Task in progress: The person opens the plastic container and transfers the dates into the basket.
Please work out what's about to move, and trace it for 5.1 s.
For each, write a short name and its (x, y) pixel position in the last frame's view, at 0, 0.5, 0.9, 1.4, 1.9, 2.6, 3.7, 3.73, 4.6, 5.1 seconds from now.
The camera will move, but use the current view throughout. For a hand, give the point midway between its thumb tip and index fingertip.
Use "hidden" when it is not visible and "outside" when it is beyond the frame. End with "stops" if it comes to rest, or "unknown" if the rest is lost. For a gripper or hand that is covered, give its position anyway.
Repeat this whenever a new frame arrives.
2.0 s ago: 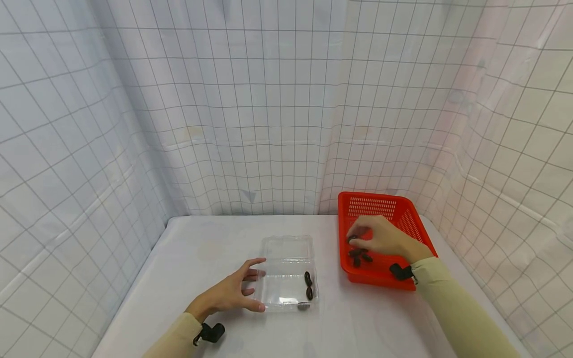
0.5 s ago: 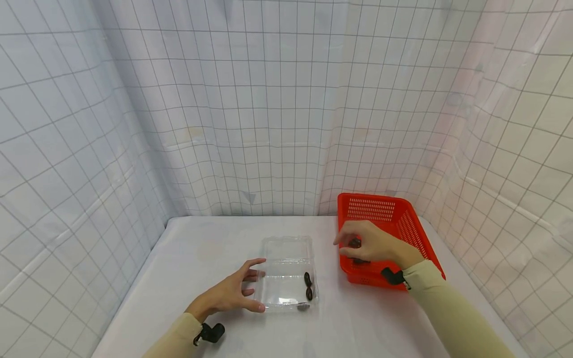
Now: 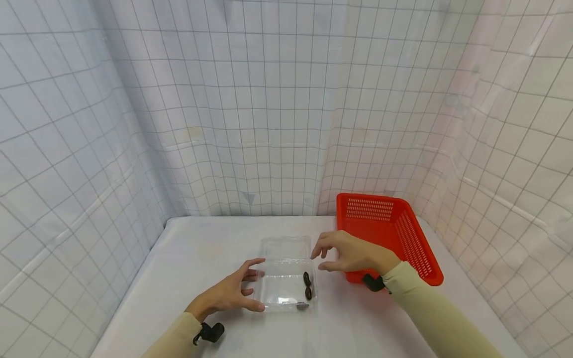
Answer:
dark brown date: (303, 306) (303, 306) (303, 306) (303, 306) (285, 298) (281, 293) (288, 290) (289, 290) (308, 271) (326, 262)
right hand: (307, 264) (290, 277) (283, 287) (288, 301) (275, 303) (272, 296) (277, 293) (277, 293) (298, 275) (314, 265)

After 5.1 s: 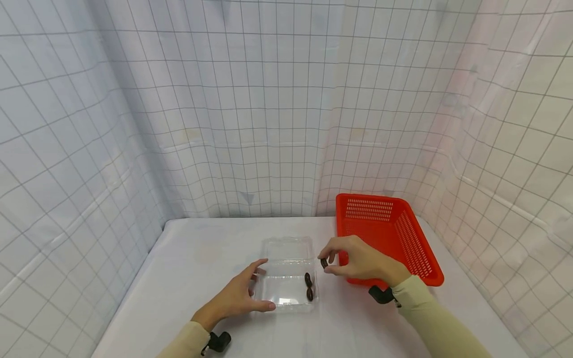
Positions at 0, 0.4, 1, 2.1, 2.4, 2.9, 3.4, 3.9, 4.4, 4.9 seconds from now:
dark brown date: (324, 263) (335, 254) (349, 242) (357, 237) hidden hidden hidden hidden hidden hidden
right hand: (313, 266) (325, 257) (338, 245) (347, 240) (347, 240) (342, 242) (326, 251) (303, 270) (292, 283) (289, 286)

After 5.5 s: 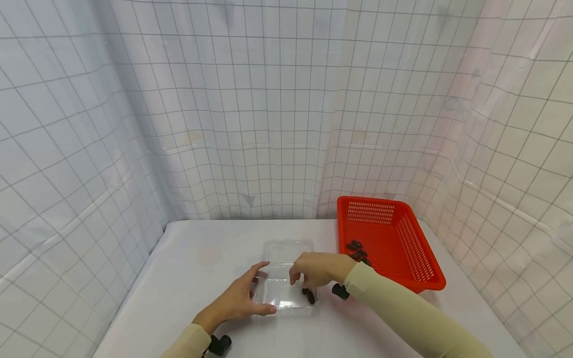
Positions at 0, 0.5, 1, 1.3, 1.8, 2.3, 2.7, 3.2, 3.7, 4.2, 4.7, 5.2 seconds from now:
dark brown date: (305, 291) (299, 298) (288, 295) (288, 293) (286, 290) (286, 288) (292, 284) (301, 278) (315, 266) (329, 253) (339, 242) (347, 234)
right hand: (289, 288) (286, 296) (278, 299) (278, 297) (276, 292) (276, 292) (282, 289) (290, 281) (304, 270) (318, 256) (328, 245) (337, 237)

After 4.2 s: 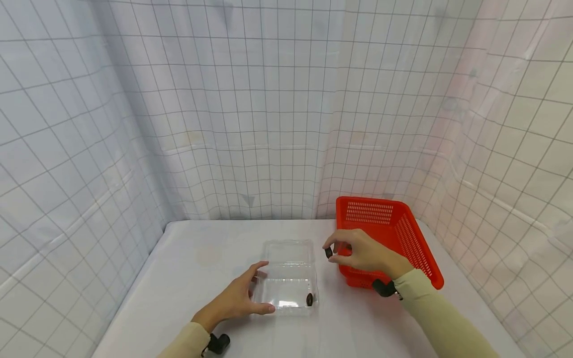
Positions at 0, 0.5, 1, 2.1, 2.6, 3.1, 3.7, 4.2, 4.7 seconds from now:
dark brown date: (329, 253) (338, 241) (346, 234) hidden hidden hidden hidden hidden hidden
right hand: (318, 256) (327, 245) (336, 237) (341, 232) (341, 234) (333, 237) (319, 249) (305, 267) (293, 285)

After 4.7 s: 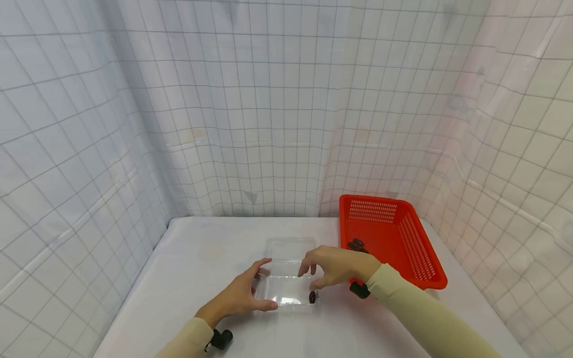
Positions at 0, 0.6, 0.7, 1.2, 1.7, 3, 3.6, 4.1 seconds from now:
dark brown date: (312, 296) (307, 296) (306, 296) (302, 296) (295, 299) (291, 297) (291, 292) (291, 289)
right hand: (296, 282) (296, 300) (295, 299) (278, 297) (279, 297) (281, 300) (280, 295) (280, 291)

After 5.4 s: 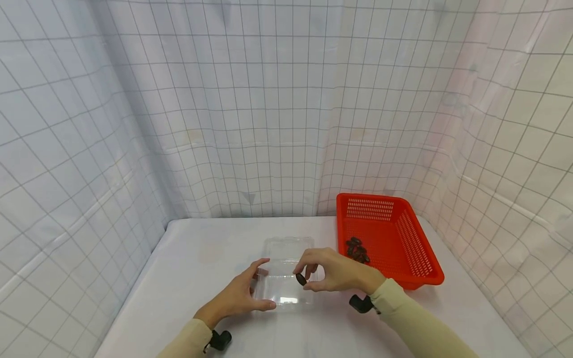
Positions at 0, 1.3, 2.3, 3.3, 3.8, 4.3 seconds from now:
dark brown date: (301, 278) (335, 256) (356, 238) (368, 233) (359, 265) (359, 265)
right hand: (291, 283) (325, 260) (347, 242) (358, 236) stops

